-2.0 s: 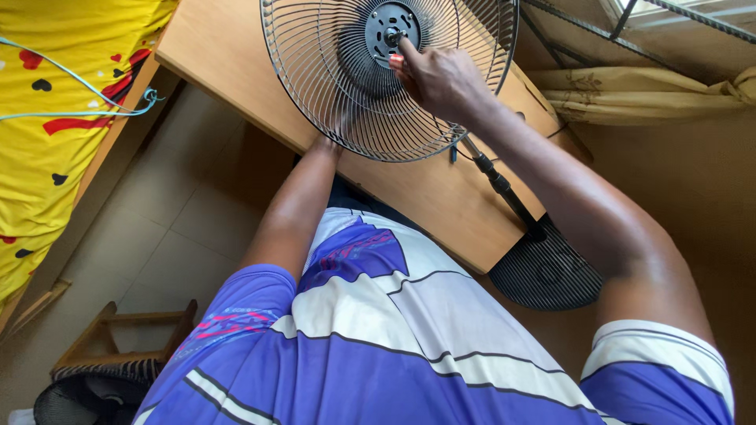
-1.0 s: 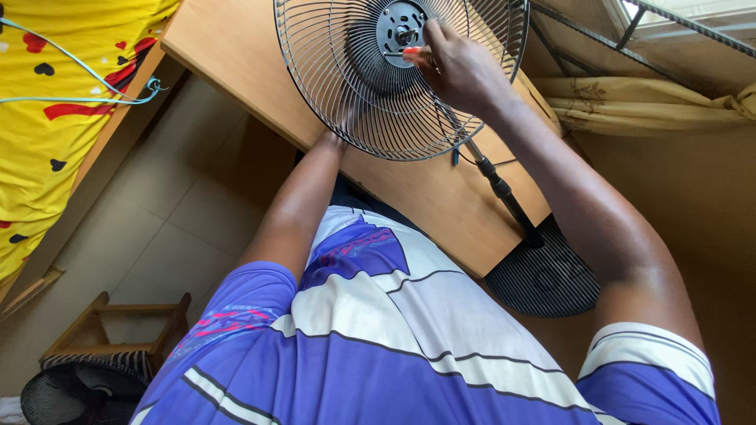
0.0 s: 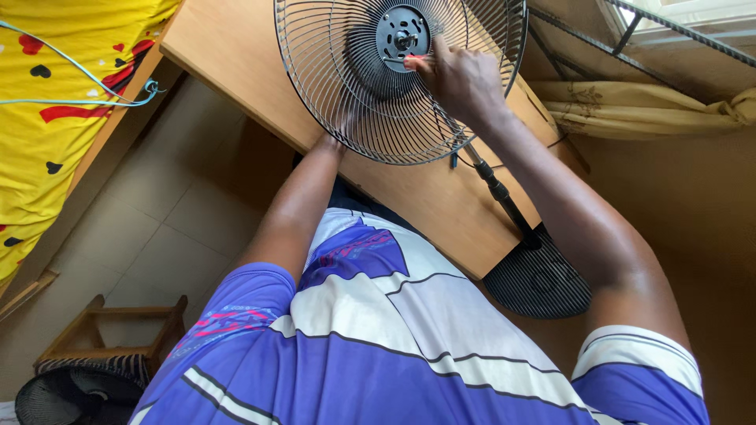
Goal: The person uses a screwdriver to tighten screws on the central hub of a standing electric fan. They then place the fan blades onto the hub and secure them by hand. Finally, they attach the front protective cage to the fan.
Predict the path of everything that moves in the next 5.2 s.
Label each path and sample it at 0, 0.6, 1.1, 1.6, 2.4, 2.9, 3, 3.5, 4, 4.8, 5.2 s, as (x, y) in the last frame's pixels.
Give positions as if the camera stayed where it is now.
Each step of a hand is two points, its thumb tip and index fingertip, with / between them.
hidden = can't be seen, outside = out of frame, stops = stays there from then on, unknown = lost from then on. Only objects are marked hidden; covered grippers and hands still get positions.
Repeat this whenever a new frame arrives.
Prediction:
red-handled screwdriver: (413, 61) (411, 61) (412, 56) (407, 56) (400, 67) (427, 76) (432, 80) (449, 81) (449, 84) (450, 79) (439, 81)
black standing fan with rear wire cage: (403, 39) (404, 39) (402, 36) (398, 36) (402, 37) (417, 47) (422, 51) (434, 51) stops
left hand: (325, 59)/(348, 49) (325, 59)/(348, 51) (324, 59)/(348, 50) (323, 58)/(348, 49) (318, 57)/(343, 47) (293, 76)/(323, 64) (309, 77)/(338, 72) (341, 94)/(349, 73) (348, 101)/(356, 76) (343, 99)/(350, 77) (344, 101)/(349, 78)
right hand: (417, 70)/(442, 59) (415, 72)/(439, 66) (413, 63)/(432, 37) (413, 61)/(440, 47) (396, 83)/(415, 59) (427, 83)/(448, 72) (433, 86)/(459, 77) (447, 80)/(461, 77) (454, 77)/(472, 83) (447, 78)/(469, 61) (446, 66)/(462, 83)

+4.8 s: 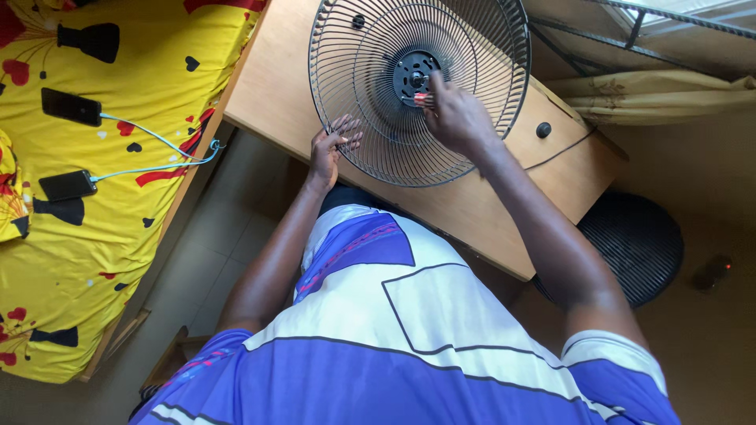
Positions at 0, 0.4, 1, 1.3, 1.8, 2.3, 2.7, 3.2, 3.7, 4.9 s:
red-handled screwdriver: (421, 99) (418, 102) (425, 103) (427, 103) (423, 101) (435, 76) (433, 76) (432, 77) (420, 70) (417, 60)
right hand: (417, 100)/(436, 78) (419, 88)/(442, 98) (421, 104)/(445, 105) (433, 94)/(458, 98) (420, 103)/(445, 97) (443, 79)/(451, 73) (441, 77)/(450, 77) (441, 78)/(451, 75) (418, 78)/(433, 60) (421, 53)/(446, 56)

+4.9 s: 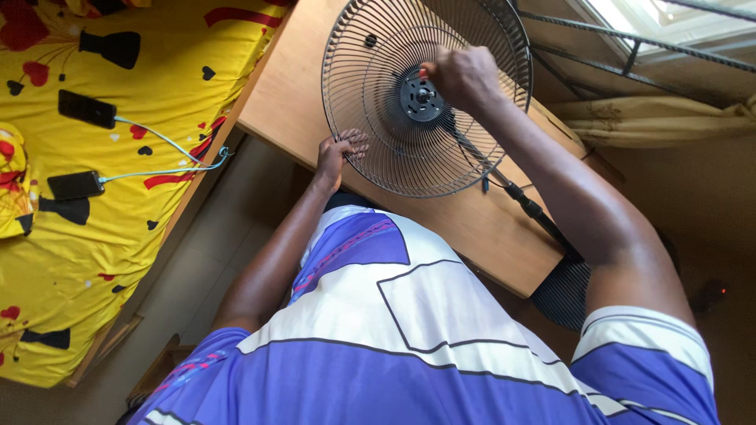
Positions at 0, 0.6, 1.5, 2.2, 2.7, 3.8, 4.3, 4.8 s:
right hand: (427, 67)/(451, 71) (413, 55)/(443, 37) (413, 63)/(437, 54) (416, 58)/(425, 37) (411, 62)/(428, 47) (410, 57)/(433, 55) (412, 61)/(429, 47) (414, 59)/(440, 53)

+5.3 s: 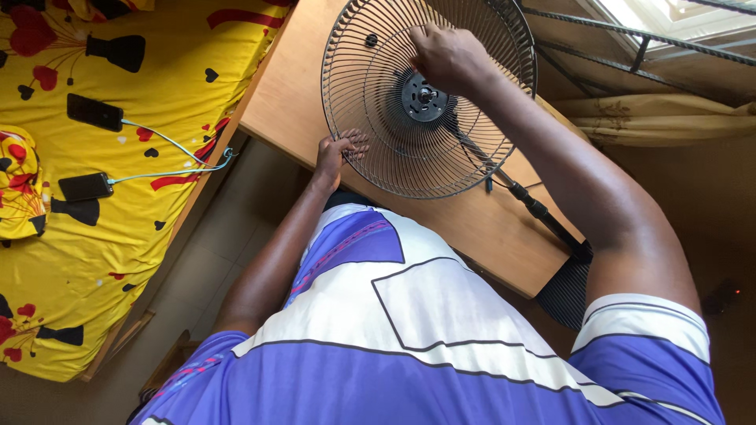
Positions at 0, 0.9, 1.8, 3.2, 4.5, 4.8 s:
red-handled screwdriver: (417, 66) (417, 70) (412, 68) (412, 71) (485, 83) (472, 89)
left hand: (349, 145)/(357, 132) (320, 114)/(336, 111) (323, 112)/(339, 113) (322, 109)/(338, 113) (356, 106)/(320, 67) (425, 119)/(427, 47)
right hand: (405, 51)/(427, 41) (413, 63)/(432, 50) (404, 58)/(416, 38) (407, 69)/(426, 61) (492, 84)/(503, 87) (476, 91)/(486, 92)

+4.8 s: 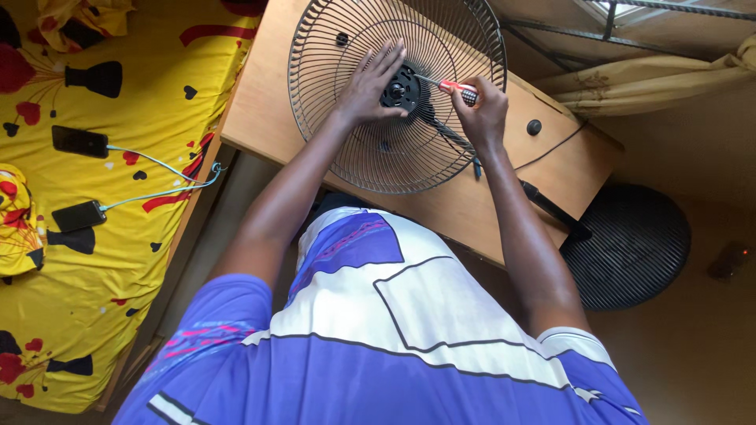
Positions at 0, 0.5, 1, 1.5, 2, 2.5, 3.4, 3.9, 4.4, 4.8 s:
red-handled screwdriver: (449, 86) (444, 81) (444, 80) (436, 67) (429, 67) (434, 67) (420, 61) (429, 60) (432, 66) (433, 70)
right hand: (453, 87)/(464, 88) (449, 82)/(460, 83) (448, 81)/(459, 80) (439, 73)/(443, 61) (427, 70)/(436, 45) (433, 58)/(462, 64) (421, 55)/(419, 39) (437, 60)/(446, 36) (432, 64)/(450, 44) (436, 67)/(459, 60)

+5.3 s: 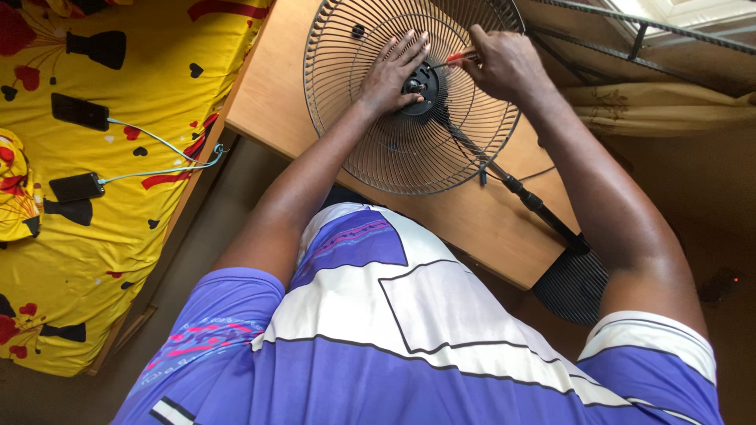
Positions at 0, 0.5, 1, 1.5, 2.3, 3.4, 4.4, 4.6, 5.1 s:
red-handled screwdriver: (457, 58) (450, 65) (455, 67) (455, 69) (452, 59) (452, 62) (521, 100) (529, 166) (496, 206)
black standing fan with rear wire cage: (417, 89) (416, 88) (417, 87) (416, 87) (417, 87) (416, 87) (416, 86) (419, 80) (462, 84)
left hand: (421, 102)/(426, 47) (419, 103)/(425, 48) (421, 101)/(427, 46) (422, 99)/(427, 45) (421, 100)/(426, 47) (420, 100)/(425, 49) (414, 98)/(425, 43) (408, 86)/(407, 42) (401, 122)/(404, 103)
right hand: (459, 59)/(482, 49) (451, 69)/(460, 54) (452, 68)/(464, 68) (452, 69)/(470, 53) (464, 39)/(476, 53) (459, 45)/(478, 53) (524, 108)/(527, 110) (536, 183)/(531, 177) (491, 214)/(502, 212)

